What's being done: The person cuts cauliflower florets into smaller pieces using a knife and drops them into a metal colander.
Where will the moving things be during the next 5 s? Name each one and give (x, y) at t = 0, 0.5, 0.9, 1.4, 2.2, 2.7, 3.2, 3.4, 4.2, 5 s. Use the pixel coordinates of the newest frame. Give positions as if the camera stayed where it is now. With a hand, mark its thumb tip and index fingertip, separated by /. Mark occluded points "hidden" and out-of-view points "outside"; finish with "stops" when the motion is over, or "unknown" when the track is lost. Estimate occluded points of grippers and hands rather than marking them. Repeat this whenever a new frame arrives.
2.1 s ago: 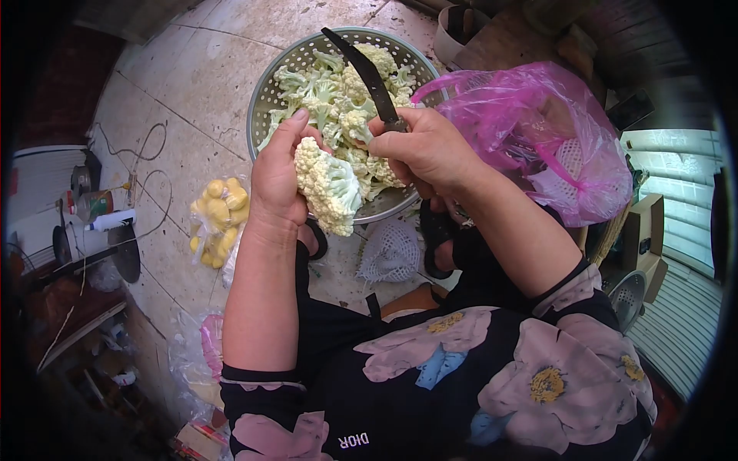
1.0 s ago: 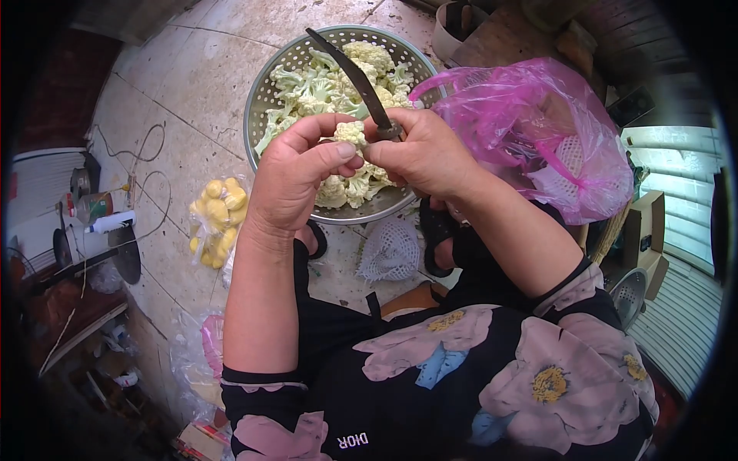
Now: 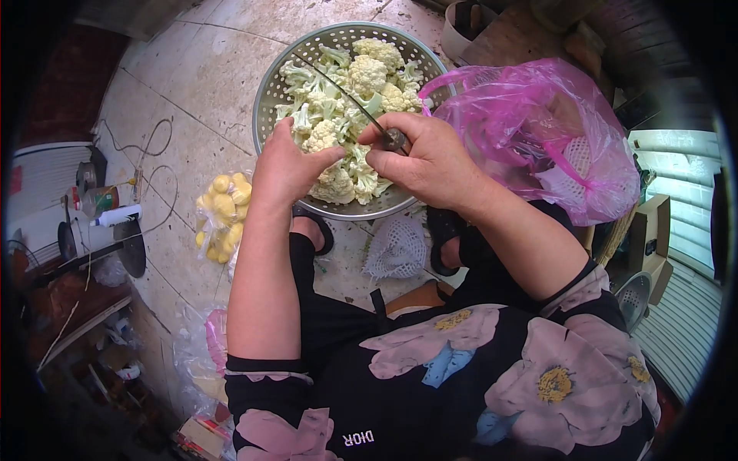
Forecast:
curved knife with wooden handle: (367, 114) (380, 106) (389, 103) (385, 105) (349, 140) (351, 145) (350, 143) (348, 147) (354, 151) (382, 117)
large cauliflower floret: (326, 161) (343, 150) (351, 149) (346, 157) (348, 144) stops
small cauliflower floret: hidden hidden hidden (362, 114) (305, 105) (319, 112) (327, 117) (310, 116) (299, 128) hidden
left hand: (332, 150)/(289, 121) (333, 143)/(331, 115) (356, 150)/(350, 113) (329, 130)/(316, 110) (300, 120)/(292, 103) (318, 131)/(305, 116) (321, 134)/(306, 121) (302, 130)/(289, 119) (242, 117)/(237, 110) (341, 140)/(326, 134)
right hand: (376, 160)/(370, 145) (369, 147)/(374, 133) (364, 152)/(373, 132) (363, 149)/(375, 131) (367, 173)/(365, 156) (369, 181)/(365, 171) (370, 180)/(366, 171) (371, 184)/(367, 174) (364, 184)/(363, 177) (381, 154)/(381, 145)

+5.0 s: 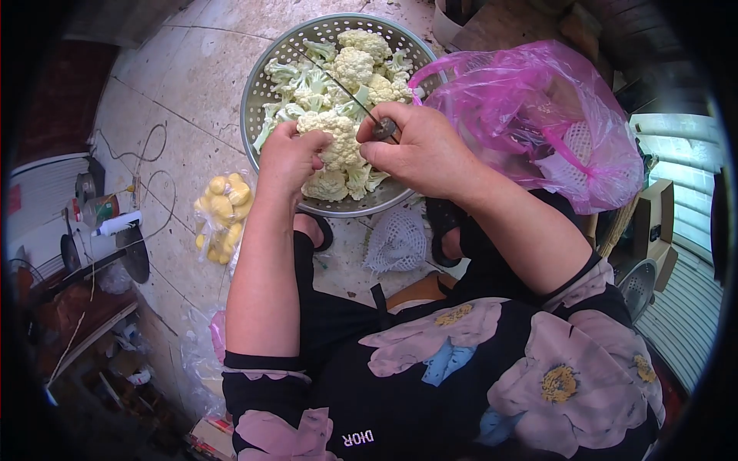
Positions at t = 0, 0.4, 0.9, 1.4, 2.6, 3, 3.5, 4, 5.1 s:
curved knife with wooden handle: (367, 111) (373, 98) (422, 61) (374, 103) (335, 144) (343, 139) (336, 143) (336, 155) (366, 103)
large cauliflower floret: (332, 138) (337, 159) (317, 157) hidden (332, 148) (332, 148) (332, 148) (332, 148) (340, 154)
small cauliflower floret: hidden hidden (384, 54) (335, 117) (288, 112) (320, 121) (316, 126) (277, 127) hidden
left hand: (329, 137)/(314, 130) (310, 160)/(334, 109) (290, 141)/(311, 110) (297, 111)/(332, 101) (262, 120)/(275, 107) (303, 130)/(302, 119) (303, 138)/(293, 125) (256, 145)/(252, 130) (332, 164)/(313, 149)
right hand: (368, 149)/(368, 140) (358, 134)/(357, 128) (372, 86)/(376, 90) (354, 134)/(352, 140) (359, 182)/(354, 171) (361, 179)/(357, 171) (362, 180)/(359, 173) (363, 189)/(359, 184) (373, 146)/(371, 142)

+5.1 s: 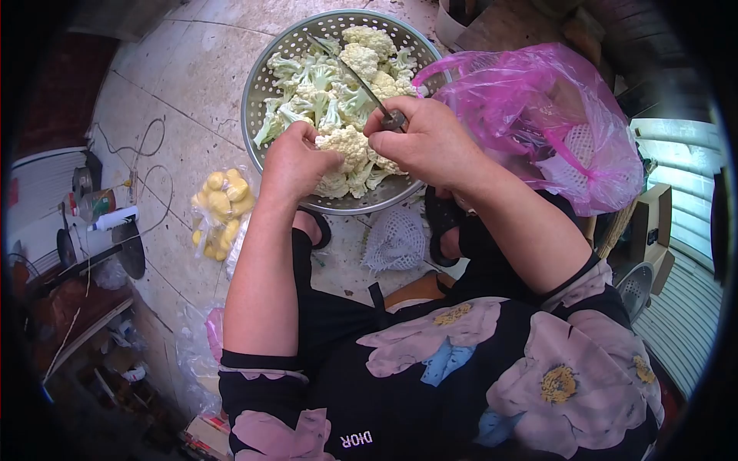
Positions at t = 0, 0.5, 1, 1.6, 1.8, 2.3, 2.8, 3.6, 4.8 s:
curved knife with wooden handle: (374, 99) (342, 132) (343, 144) (344, 148) (356, 142) (383, 95) (409, 84) (388, 91) (360, 115)
large cauliflower floret: (344, 150) (240, 99) (227, 121) (247, 124) (187, 134) (322, 147) (307, 158) (333, 195) (313, 169)
small cauliflower floret: hidden hidden hidden hidden hidden hidden (361, 109) (355, 142) hidden
left hand: (336, 160)/(316, 145) (210, 128)/(253, 86) (189, 110)/(244, 95) (200, 111)/(252, 101) (158, 131)/(204, 110) (319, 128)/(315, 117) (268, 112)/(299, 116) (347, 147)/(353, 136) (296, 111)/(309, 114)
right hand: (380, 143)/(377, 139) (369, 166)/(368, 156) (381, 174)/(374, 160) (380, 180)/(373, 171) (389, 172)/(387, 163) (348, 142)/(349, 117) (386, 99)/(371, 102) (364, 146)/(358, 119) (364, 164)/(361, 145)

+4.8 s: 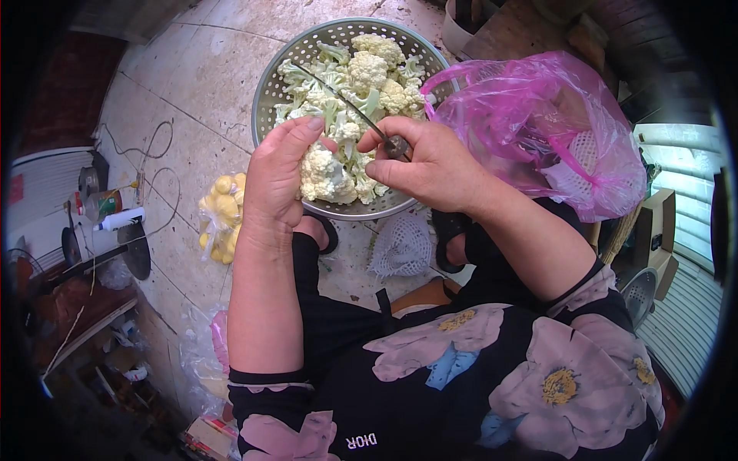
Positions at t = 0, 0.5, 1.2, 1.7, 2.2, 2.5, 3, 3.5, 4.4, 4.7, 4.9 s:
curved knife with wooden handle: (370, 123) (343, 165) (352, 153) (355, 155) (362, 153) (366, 154) (375, 124) (398, 104) (352, 127) (323, 166) (317, 170)
large cauliflower floret: (324, 175) (258, 136) (275, 134) (277, 133) (283, 131) (299, 137) (278, 134) (355, 168) (244, 130) (228, 150) (230, 155)
left hand: (307, 118)/(319, 121) (220, 117)/(260, 107) (238, 123)/(270, 110) (240, 119)/(274, 109) (245, 109)/(280, 107) (256, 117)/(268, 117) (222, 114)/(250, 109) (336, 126)/(338, 131) (195, 124)/(225, 109) (189, 138)/(218, 129) (198, 141)/(224, 138)
right hand: (373, 171)/(371, 153) (377, 192)/(367, 173) (381, 180)/(376, 166) (384, 188)/(377, 180) (384, 193)/(381, 188) (384, 193)/(381, 190) (374, 173)/(374, 166) (365, 138)/(371, 137) (348, 168)/(343, 143) (339, 194)/(332, 179) (335, 197)/(330, 183)

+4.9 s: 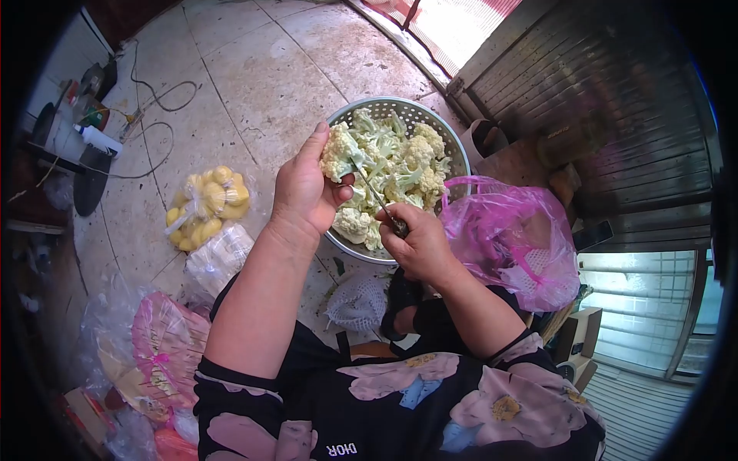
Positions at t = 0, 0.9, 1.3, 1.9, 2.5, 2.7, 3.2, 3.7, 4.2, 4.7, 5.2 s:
curved knife with wooden handle: (381, 203) (394, 205) (404, 212) (411, 209) (403, 207) (404, 208) (405, 207) (407, 202) (407, 207) (398, 212) (401, 211)
large cauliflower floret: (339, 153) (366, 162) (379, 173) (360, 160) (375, 161) (373, 160) (382, 173) (393, 186) (357, 158) (364, 161) (374, 163)
left hand: (324, 124)/(340, 138) (346, 135)/(357, 150) (359, 145)/(359, 157) (339, 129)/(355, 140) (371, 157)/(372, 138) (376, 161)/(372, 141) (398, 186)/(378, 156) (407, 202)/(386, 171) (355, 138)/(352, 141) (351, 132)/(366, 146) (369, 150)/(372, 160)
right hand: (385, 228)/(384, 217) (399, 228)/(397, 225) (402, 233)/(400, 229) (397, 237)/(393, 232) (408, 233)/(405, 225) (409, 234)/(406, 226) (408, 234)/(405, 229) (409, 233)/(407, 230) (404, 237)/(401, 229) (405, 238)/(402, 229) (403, 241)/(400, 235)

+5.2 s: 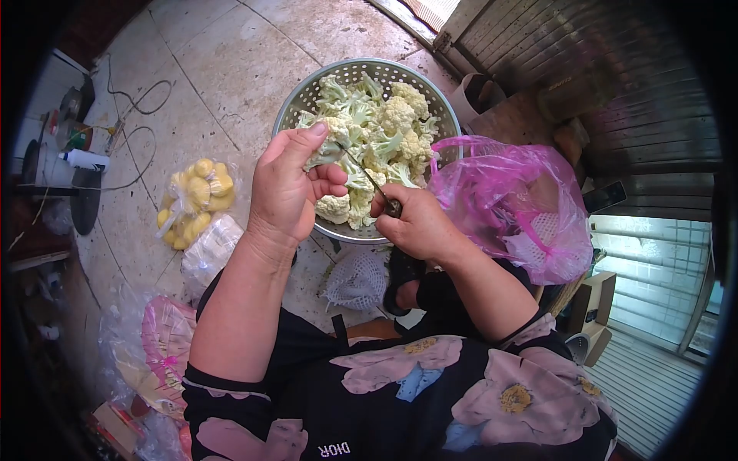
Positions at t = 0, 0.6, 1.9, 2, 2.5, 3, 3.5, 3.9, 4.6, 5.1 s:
curved knife with wooden handle: (376, 187) (379, 187) (424, 164) (425, 161) (392, 177) (376, 187) (377, 188) (387, 184) (386, 180) (391, 177)
large cauliflower floret: (326, 138) (326, 136) (363, 180) (363, 178) (329, 125) (315, 123) (332, 137) (344, 138) (342, 140) (332, 136)
left hand: (316, 124)/(326, 134) (311, 124)/(313, 130) (369, 147)/(385, 162) (368, 144)/(393, 161) (307, 118)/(325, 121) (292, 112)/(313, 116) (314, 122)/(331, 122) (337, 141)/(336, 136) (344, 152)/(326, 141) (322, 129)/(317, 124)
right hand: (381, 222)/(378, 215) (386, 222)/(383, 215) (396, 176)/(394, 175) (399, 168)/(395, 171) (380, 208)/(379, 196) (374, 224)/(371, 208) (383, 221)/(378, 210) (392, 214)/(389, 207) stops

